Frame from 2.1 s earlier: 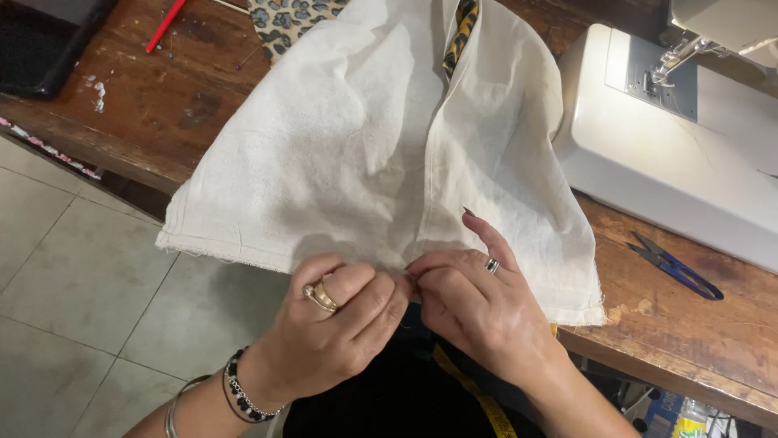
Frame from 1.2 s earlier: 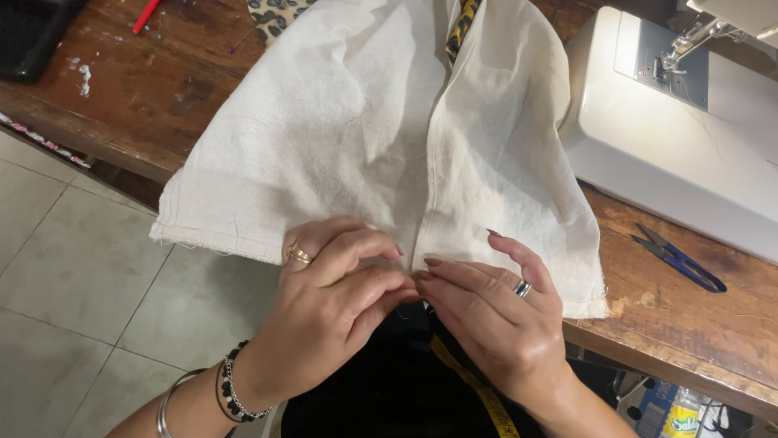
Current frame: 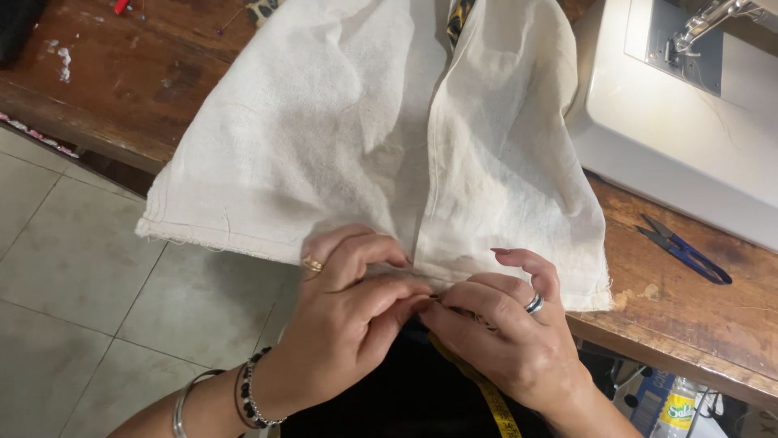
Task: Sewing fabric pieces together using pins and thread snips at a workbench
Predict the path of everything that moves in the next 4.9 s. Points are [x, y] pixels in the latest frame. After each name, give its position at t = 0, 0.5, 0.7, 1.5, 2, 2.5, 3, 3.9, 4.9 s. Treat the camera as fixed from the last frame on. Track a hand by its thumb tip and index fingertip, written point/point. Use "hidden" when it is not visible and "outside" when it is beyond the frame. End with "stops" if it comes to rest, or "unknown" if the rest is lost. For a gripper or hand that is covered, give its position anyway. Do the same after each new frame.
left hand: [414, 291]/[424, 290] [412, 284]/[413, 277] [402, 277]/[402, 273] [416, 283]/[413, 274] [399, 280]/[404, 293] [401, 285]/[397, 285] [368, 256]/[371, 265] [390, 265]/[389, 264] [402, 271]/[399, 269]
right hand: [438, 310]/[426, 308] [457, 243]/[464, 234] [454, 265]/[446, 257] [423, 288]/[427, 277] [429, 301]/[440, 288] [431, 301]/[435, 286] [443, 282]/[444, 287] [446, 290]/[454, 285] [440, 284]/[442, 261]

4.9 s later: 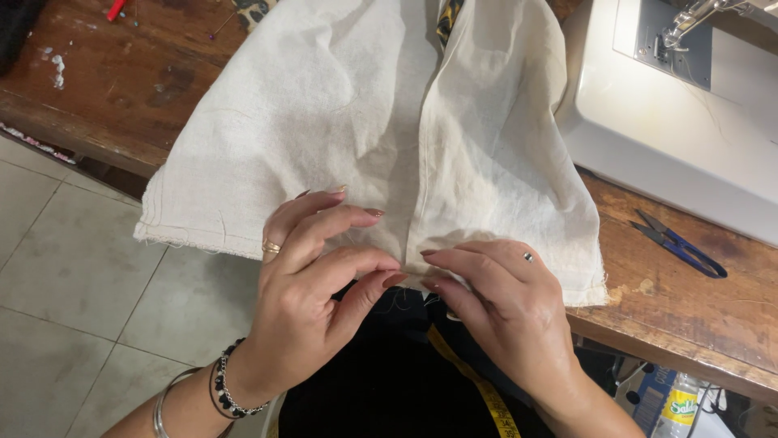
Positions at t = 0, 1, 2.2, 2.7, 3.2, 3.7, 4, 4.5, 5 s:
left hand: [393, 268]/[391, 267] [374, 240]/[379, 244] [395, 251]/[384, 253] [388, 249]/[382, 251] [392, 248]/[385, 251] [387, 247]/[384, 250] [388, 247]/[384, 250] [392, 272]/[391, 277] [404, 288]/[400, 279]
right hand: [434, 281]/[435, 258] [399, 267]/[395, 256] [410, 269]/[399, 260] [414, 266]/[402, 257] [411, 267]/[399, 258] [414, 266]/[400, 257] [418, 265]/[401, 255] [428, 260]/[424, 259] [438, 261]/[434, 260]

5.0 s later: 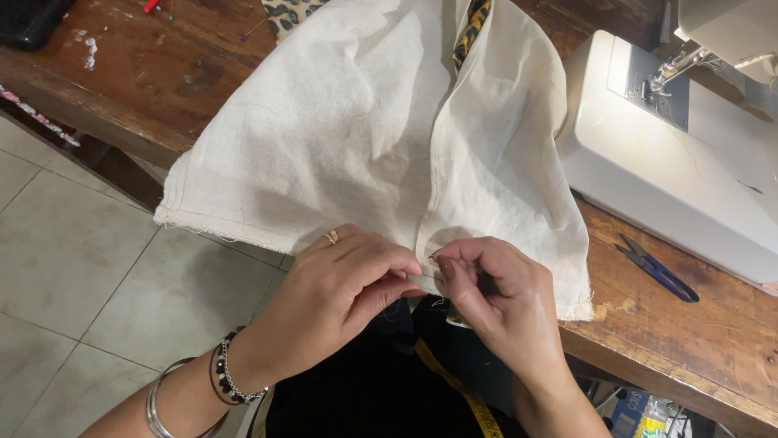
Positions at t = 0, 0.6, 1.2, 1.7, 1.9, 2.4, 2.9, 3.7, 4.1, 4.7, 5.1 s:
left hand: [418, 285]/[414, 276] [393, 273]/[399, 271] [421, 279]/[427, 281] [424, 275]/[422, 273] [419, 272]/[410, 274] [408, 265]/[402, 268] [396, 282]/[393, 272] [414, 270]/[415, 274] [411, 272]/[406, 274] [394, 247]/[392, 241] [393, 260]/[389, 273]
right hand: [446, 264]/[442, 264] [449, 266]/[448, 268] [435, 308]/[437, 296] [443, 274]/[440, 272] [486, 250]/[481, 250] [420, 275]/[426, 265] [431, 271]/[427, 278] [410, 294]/[426, 274] [438, 292]/[437, 284] [442, 301]/[446, 311] [449, 321]/[445, 311]

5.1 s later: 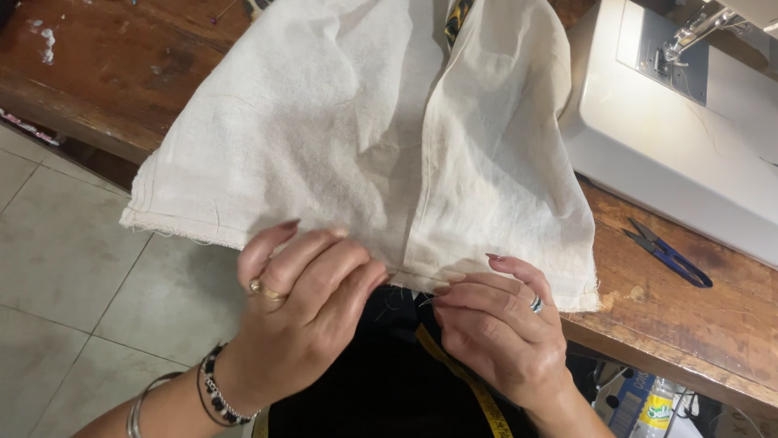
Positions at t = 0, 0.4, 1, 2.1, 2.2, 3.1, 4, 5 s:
blue thread snips: [670, 255] [670, 255] [658, 256] [425, 279] [418, 277] [391, 277] [533, 348] [392, 334]
left hand: [381, 261]/[377, 275] [399, 311]/[405, 305] [396, 315]/[406, 319] [387, 318]/[398, 305] [387, 316]/[399, 304] [384, 311]/[402, 291] [402, 306]/[407, 309] [370, 328]/[373, 325]
right hand: [443, 322]/[439, 311] [414, 326]/[417, 319] [673, 273]/[682, 263] [447, 295]/[433, 256] [442, 294]/[426, 257] [421, 288]/[406, 262] [540, 364]/[539, 323] [405, 302]/[390, 279]

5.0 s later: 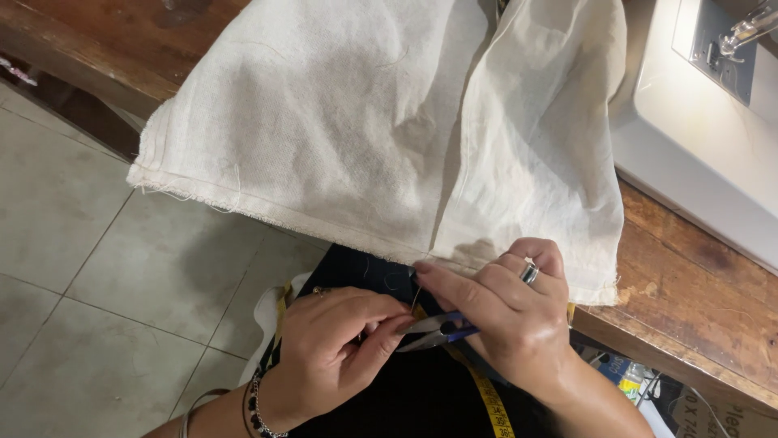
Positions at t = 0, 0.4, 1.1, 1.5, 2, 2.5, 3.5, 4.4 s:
blue thread snips: [442, 330] [464, 358] [478, 360] [425, 332] [448, 353] [472, 342] [439, 363] hidden
left hand: [406, 319]/[405, 314] [405, 291]/[417, 291] [403, 298]/[408, 301] [404, 308]/[404, 303] [385, 274]/[362, 287] [421, 272]/[399, 316] [429, 295]/[431, 302] [420, 300]/[420, 310]
right hand: [442, 292]/[424, 267] [468, 303]/[449, 293] [455, 313]/[464, 307] [441, 282]/[423, 270] [450, 301]/[443, 292] [473, 289]/[475, 284] [439, 316]/[433, 302] [465, 292]/[458, 278]

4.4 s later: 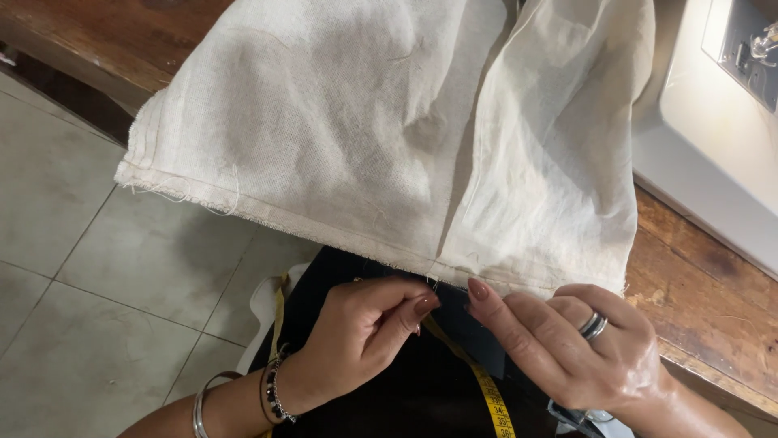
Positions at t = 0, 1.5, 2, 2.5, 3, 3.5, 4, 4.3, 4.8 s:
blue thread snips: hidden hidden [514, 325] [462, 298] [528, 315] [592, 331] [530, 325] [491, 313] [484, 308]
left hand: [432, 306]/[431, 315] [429, 319]/[434, 322] [422, 317]/[400, 277] [429, 306]/[435, 302] [426, 310]/[436, 309] [437, 329]/[425, 287] [468, 312]/[473, 310] [458, 313]/[461, 308] [443, 303]/[452, 299]
right hand: [481, 298]/[475, 285] [467, 296]/[448, 279] [538, 335]/[517, 327] [506, 308]/[478, 295] [454, 302]/[439, 277] [574, 346]/[619, 328] [530, 337]/[557, 327] [503, 328]/[511, 306] [495, 319]/[506, 298]

